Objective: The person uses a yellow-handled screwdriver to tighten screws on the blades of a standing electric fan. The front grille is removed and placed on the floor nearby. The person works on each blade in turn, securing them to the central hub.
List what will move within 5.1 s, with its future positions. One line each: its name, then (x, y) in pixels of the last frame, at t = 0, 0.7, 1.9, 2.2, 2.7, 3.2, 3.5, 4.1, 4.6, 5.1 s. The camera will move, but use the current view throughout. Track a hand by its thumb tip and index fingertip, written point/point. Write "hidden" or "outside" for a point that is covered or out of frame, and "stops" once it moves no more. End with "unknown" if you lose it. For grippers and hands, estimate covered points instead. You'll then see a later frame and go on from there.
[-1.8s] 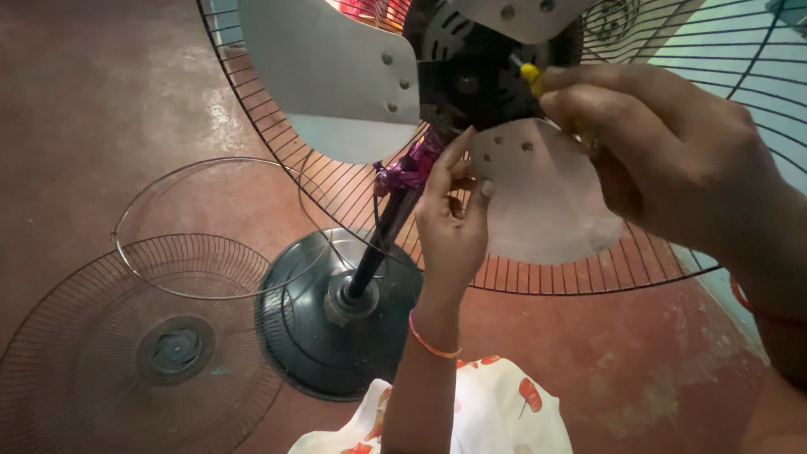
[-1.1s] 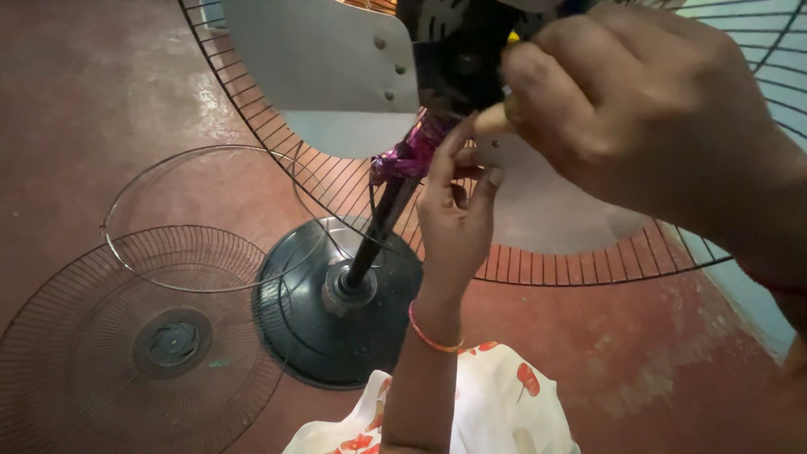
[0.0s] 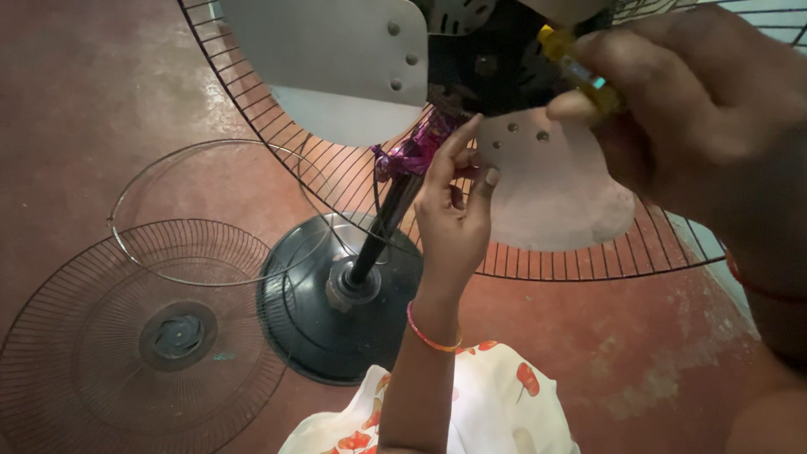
yellow-handled screwdriver: (570, 66) (565, 70) (561, 68) (557, 65) (563, 50) (569, 33) (551, 57) (553, 60) (554, 42) (544, 89)
right hand: (572, 113)/(600, 55) (543, 124)/(583, 64) (553, 112)/(573, 84) (552, 108)/(566, 90) (568, 109)/(552, 88) (587, 56)/(584, 41) (585, 85)/(597, 66) (572, 84)/(574, 66) (599, 79)/(596, 68) (553, 127)/(569, 113)

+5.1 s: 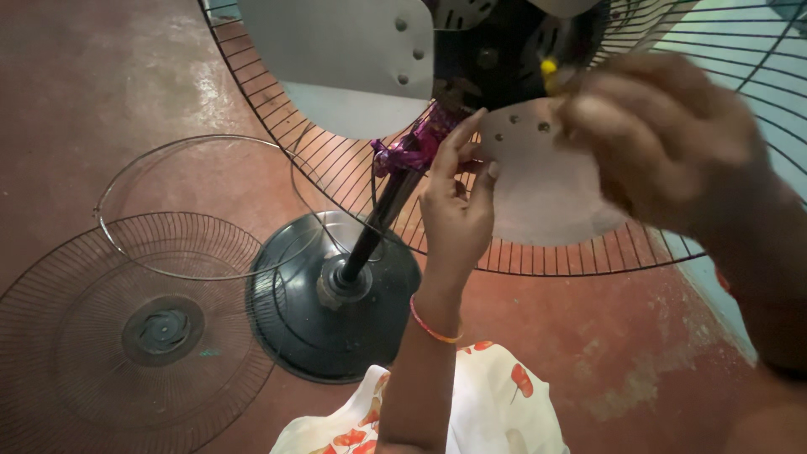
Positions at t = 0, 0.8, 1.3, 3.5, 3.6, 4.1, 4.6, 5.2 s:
yellow-handled screwdriver: (554, 79) (563, 87) (574, 192) (568, 131) (563, 135) (577, 130) (549, 136) (568, 134)
left hand: (499, 166)/(479, 112) (498, 163)/(481, 112) (545, 202)/(534, 179) (580, 119)/(590, 108) (578, 130)/(581, 109) (585, 134)/(604, 115) (556, 138)/(563, 119) (585, 124)/(585, 113)
right hand: (559, 117)/(577, 102) (584, 108)/(589, 107) (601, 253)/(598, 260) outside outside outside outside outside

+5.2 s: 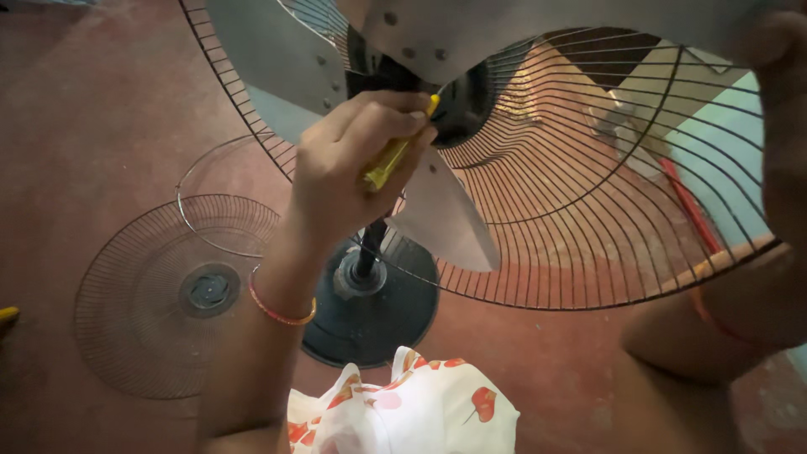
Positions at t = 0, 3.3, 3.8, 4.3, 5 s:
yellow-handled screwdriver: (403, 141) (394, 148) (399, 140) (397, 129) (404, 116)
left hand: (430, 134)/(411, 123) (409, 153)/(397, 132) (418, 136)/(405, 119) (422, 121)/(406, 113) (419, 116)/(401, 95)

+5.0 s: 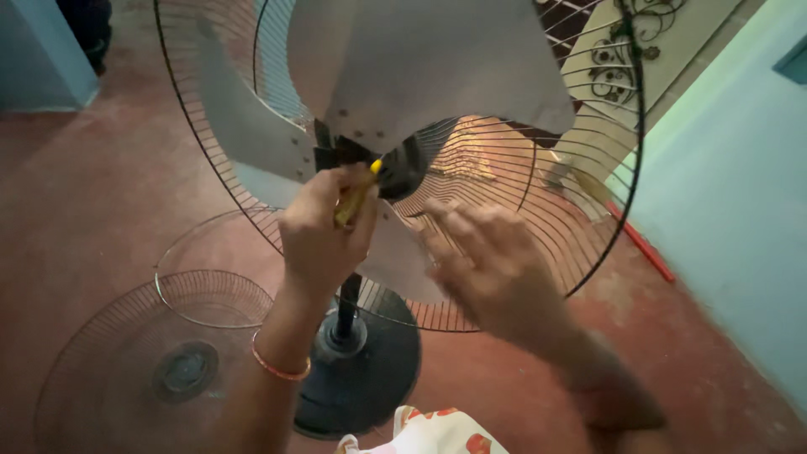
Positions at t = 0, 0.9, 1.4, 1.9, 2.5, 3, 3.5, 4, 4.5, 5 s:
yellow-handled screwdriver: (361, 189) (387, 183) (381, 207) (385, 189) (385, 183) stops
left hand: (373, 187)/(356, 174) (382, 206)/(379, 186) (370, 232)/(374, 212) (378, 207)/(376, 190) (383, 202)/(379, 188) (383, 200)/(377, 193) (386, 201)/(380, 190) (384, 203)/(379, 190) (385, 201)/(383, 188) (375, 212)/(381, 187)
right hand: (433, 265)/(427, 223) (425, 268)/(426, 242) (423, 271)/(422, 245) (428, 267)/(426, 240) (428, 268)/(427, 240) (427, 269)/(425, 242) stops

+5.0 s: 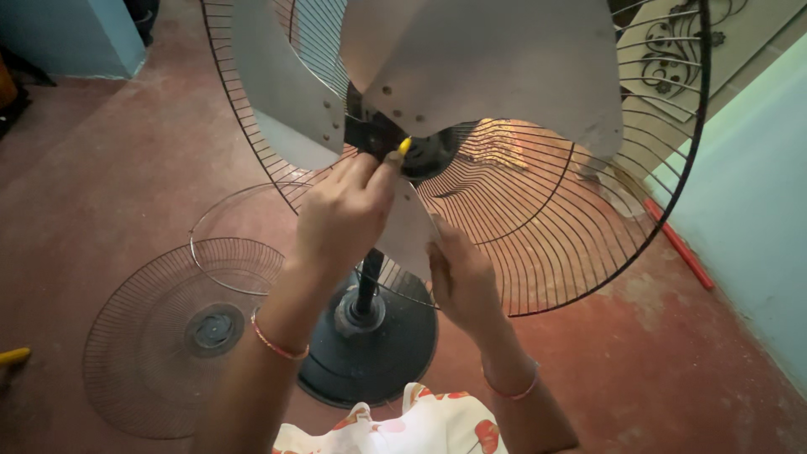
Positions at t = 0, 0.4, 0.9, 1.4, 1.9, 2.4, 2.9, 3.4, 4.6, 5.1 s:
left hand: (384, 180)/(392, 154) (385, 187)/(386, 164) (377, 181)/(387, 151) (393, 172)/(394, 162) (399, 164)/(401, 160) (384, 164)/(392, 145) (380, 161)/(383, 147) (385, 164)/(385, 155) (373, 163)/(375, 161) (383, 158)/(387, 141)

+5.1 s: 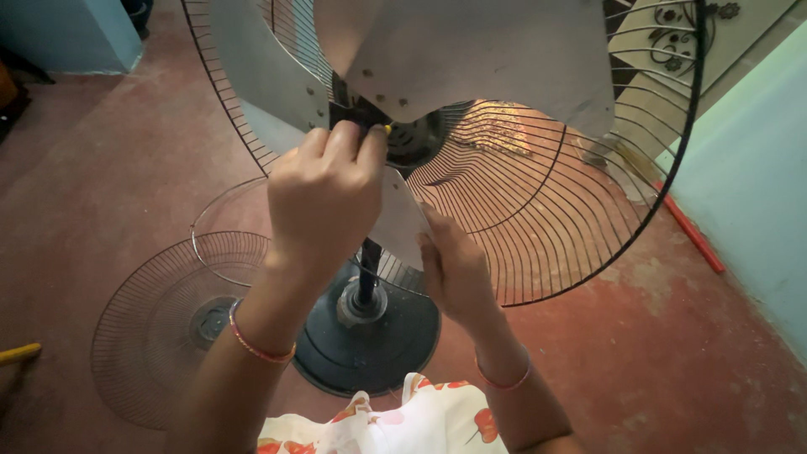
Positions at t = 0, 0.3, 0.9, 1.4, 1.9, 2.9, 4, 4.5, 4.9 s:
yellow-handled screwdriver: (386, 130) (386, 134) (382, 133) (392, 126) (381, 141) (394, 125) (389, 125) (394, 124) (386, 176)
left hand: (368, 147)/(371, 129) (367, 147)/(371, 136) (368, 144)/(367, 139) (374, 148)/(377, 129) (368, 163)/(369, 142) (385, 167)/(386, 130) (370, 165)/(374, 130) (380, 163)/(379, 128) (373, 201)/(365, 170)

